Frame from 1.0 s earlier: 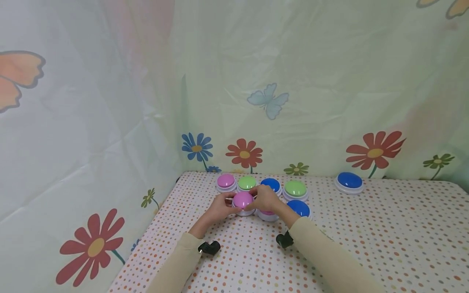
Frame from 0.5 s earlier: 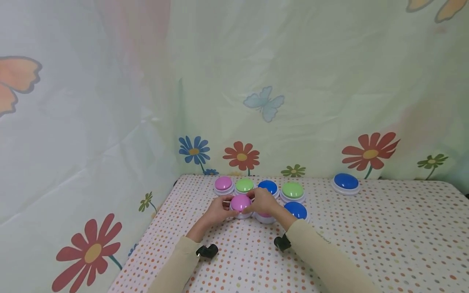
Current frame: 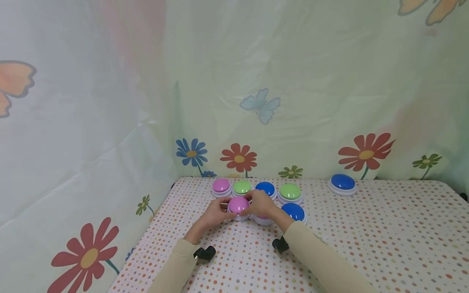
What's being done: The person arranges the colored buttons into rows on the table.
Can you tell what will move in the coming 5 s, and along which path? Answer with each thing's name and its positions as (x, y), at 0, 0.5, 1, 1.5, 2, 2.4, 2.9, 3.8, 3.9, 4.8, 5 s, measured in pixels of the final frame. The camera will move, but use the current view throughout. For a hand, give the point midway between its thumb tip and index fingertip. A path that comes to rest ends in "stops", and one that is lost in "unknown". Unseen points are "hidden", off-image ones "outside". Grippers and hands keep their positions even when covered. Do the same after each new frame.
blue dome button with white base: (342, 184) (342, 184) (342, 184) (342, 184) (342, 184) (342, 184) (342, 181) (341, 183) (340, 183) (320, 181) (310, 182)
left hand: (245, 206) (244, 190) (257, 176) (285, 170) (318, 171) (338, 180) (347, 182) (347, 184) (346, 183) (326, 181) (317, 181)
right hand: (251, 207) (251, 202) (267, 187) (310, 175) (344, 174) (360, 179) (361, 184) (357, 185) (356, 185) (337, 182) (326, 182)

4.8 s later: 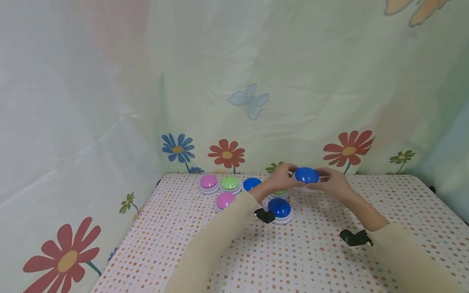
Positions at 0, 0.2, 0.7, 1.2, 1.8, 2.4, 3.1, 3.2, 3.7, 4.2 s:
blue dome button with white base: (306, 177) (297, 178) (272, 177) (246, 180) (223, 184) (205, 190) (203, 195) stops
left hand: (312, 176) (303, 177) (279, 177) (253, 179) (230, 182) (211, 188) (209, 194) stops
right hand: (322, 177) (312, 178) (286, 176) (260, 179) (236, 183) (216, 186) (215, 193) (215, 193) stops

